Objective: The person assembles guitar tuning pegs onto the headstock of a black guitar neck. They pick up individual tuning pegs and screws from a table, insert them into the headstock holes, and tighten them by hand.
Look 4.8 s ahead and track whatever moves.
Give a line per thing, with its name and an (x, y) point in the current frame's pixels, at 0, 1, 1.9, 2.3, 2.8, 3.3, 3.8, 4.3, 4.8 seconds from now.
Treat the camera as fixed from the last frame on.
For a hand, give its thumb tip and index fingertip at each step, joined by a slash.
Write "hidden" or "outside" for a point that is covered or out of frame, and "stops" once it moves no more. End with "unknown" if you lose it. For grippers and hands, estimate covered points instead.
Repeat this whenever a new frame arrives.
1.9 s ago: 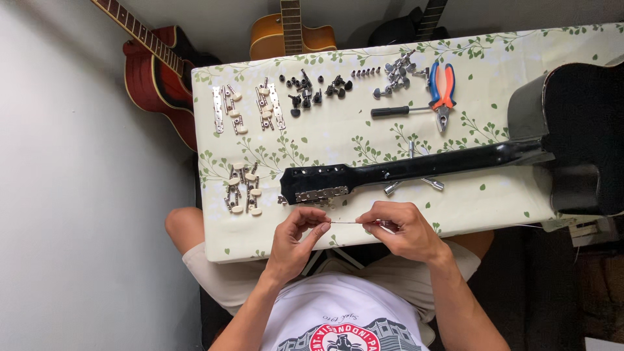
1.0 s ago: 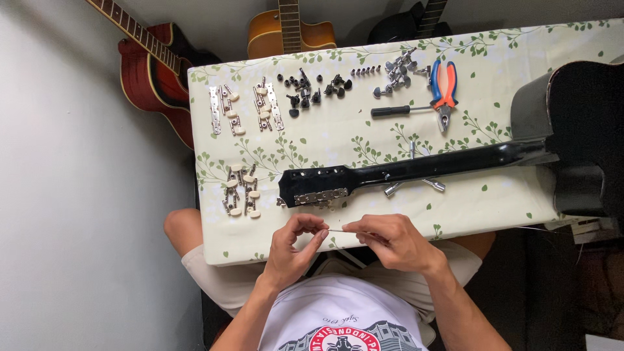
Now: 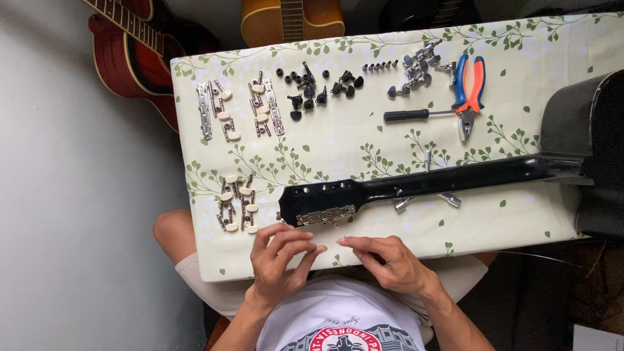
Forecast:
small screwdriver with clear handle and red collar: (359, 248) (370, 232) (369, 232) (367, 233) hidden hidden hidden hidden (357, 216)
left hand: (324, 245)/(311, 247) (328, 220)/(329, 212) (328, 219)/(327, 213) (326, 220)/(328, 214) (327, 222)/(327, 215) (325, 222)/(325, 217) stops
right hand: (357, 253)/(340, 241) (372, 238)/(358, 228) (370, 237)/(356, 226) (367, 237)/(352, 225) (371, 225)/(352, 222) (366, 223)/(347, 220) (359, 222)/(341, 218) (371, 224)/(362, 220) (377, 214)/(377, 215)

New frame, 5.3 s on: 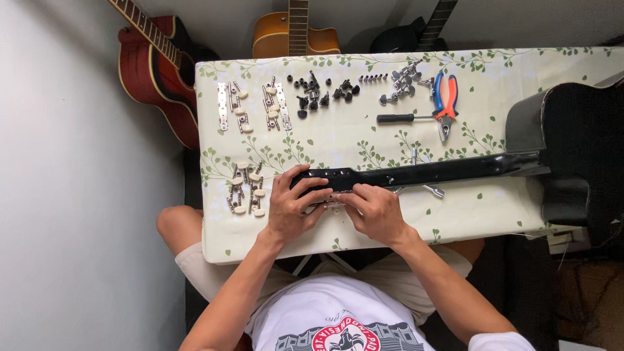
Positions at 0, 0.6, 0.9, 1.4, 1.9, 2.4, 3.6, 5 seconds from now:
left hand: (330, 200)/(331, 193) (346, 236)/(344, 224) (349, 246)/(351, 247) (335, 239)/(336, 242) (336, 238)/(336, 238) (335, 236)/(334, 236) (335, 231)/(335, 229) (333, 205)/(330, 193)
right hand: (344, 201)/(343, 200) (351, 237)/(354, 231) (353, 250)/(354, 243) (362, 247)/(346, 233) (368, 250)/(348, 236) (367, 248)/(346, 234) (365, 246)/(346, 229) (379, 208)/(360, 203)

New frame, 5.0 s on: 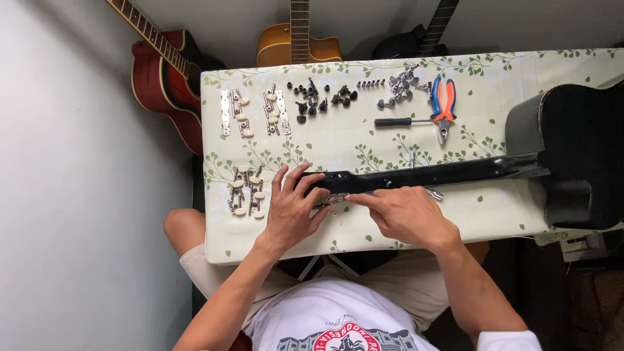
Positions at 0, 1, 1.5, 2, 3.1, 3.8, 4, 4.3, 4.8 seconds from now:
right hand: (373, 207)/(355, 202) (358, 200)/(343, 200) (366, 203)/(353, 199) (359, 199)/(333, 191) (351, 199)/(346, 193) (354, 185)/(346, 190) (350, 188)/(348, 193) (345, 195)/(350, 196) (357, 197)/(363, 196)

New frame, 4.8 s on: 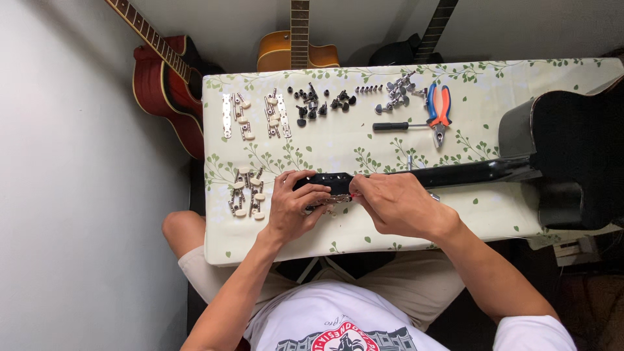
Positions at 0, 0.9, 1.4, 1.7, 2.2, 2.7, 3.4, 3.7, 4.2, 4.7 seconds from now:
small screwdriver with clear handle and red collar: (354, 196) (357, 192) (357, 193) (354, 196) (358, 194) (358, 194) (363, 193) (383, 187) (343, 237) (347, 233)
left hand: (331, 204)/(331, 197) (331, 203)/(331, 198) (331, 204)/(331, 198) (330, 204)/(331, 198) (331, 203)/(332, 199) (331, 204)/(332, 199) (331, 204)/(332, 197) (317, 204)/(315, 192) (319, 229)/(319, 228) (317, 224)/(318, 223)
right hand: (359, 197)/(364, 196) (354, 198)/(363, 189) (351, 195)/(365, 190) (356, 194)/(365, 192) (355, 199)/(366, 191) (355, 200)/(366, 191) (354, 192)/(369, 193) (389, 194)/(388, 186) (335, 221)/(329, 222) (343, 220)/(340, 218)

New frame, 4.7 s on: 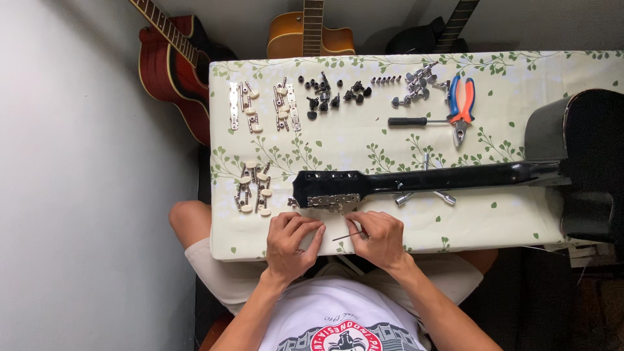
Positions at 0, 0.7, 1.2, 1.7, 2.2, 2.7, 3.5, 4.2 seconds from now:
small screwdriver with clear handle and red collar: (353, 235) (347, 223) (351, 228) (356, 269) (367, 224) (371, 208) (332, 200) (330, 204)
left hand: (322, 226)/(323, 225) (330, 221)/(332, 219) (330, 221)/(333, 219) (337, 236)/(343, 240) (336, 229)/(333, 227) (298, 206)/(290, 195) (308, 205)/(304, 190) (306, 200)/(305, 195)
right hand: (350, 221)/(347, 219) (339, 215)/(345, 214) (340, 215)/(342, 217) (343, 239)/(345, 240) (366, 235)/(363, 224) (374, 212)/(388, 190) (336, 200)/(334, 180) (339, 203)/(326, 188)

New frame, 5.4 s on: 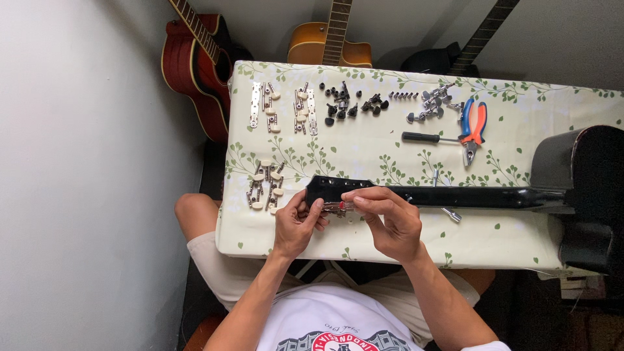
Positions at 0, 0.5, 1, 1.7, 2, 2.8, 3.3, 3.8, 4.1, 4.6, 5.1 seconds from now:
small screwdriver with clear handle and red collar: (344, 206) (346, 204) (348, 201) (345, 204) (344, 205) (346, 204) (348, 206) (342, 207) (346, 205) (329, 209) (322, 209)
right hand: (356, 207)/(352, 202) (357, 205)/(354, 198) (356, 203)/(358, 193) (352, 205)/(353, 196) (350, 204)/(352, 200) (352, 206)/(359, 203) (354, 204)/(363, 206) (343, 212)/(347, 214) (353, 207)/(359, 207) (344, 214)/(340, 217) (354, 218)/(340, 215)

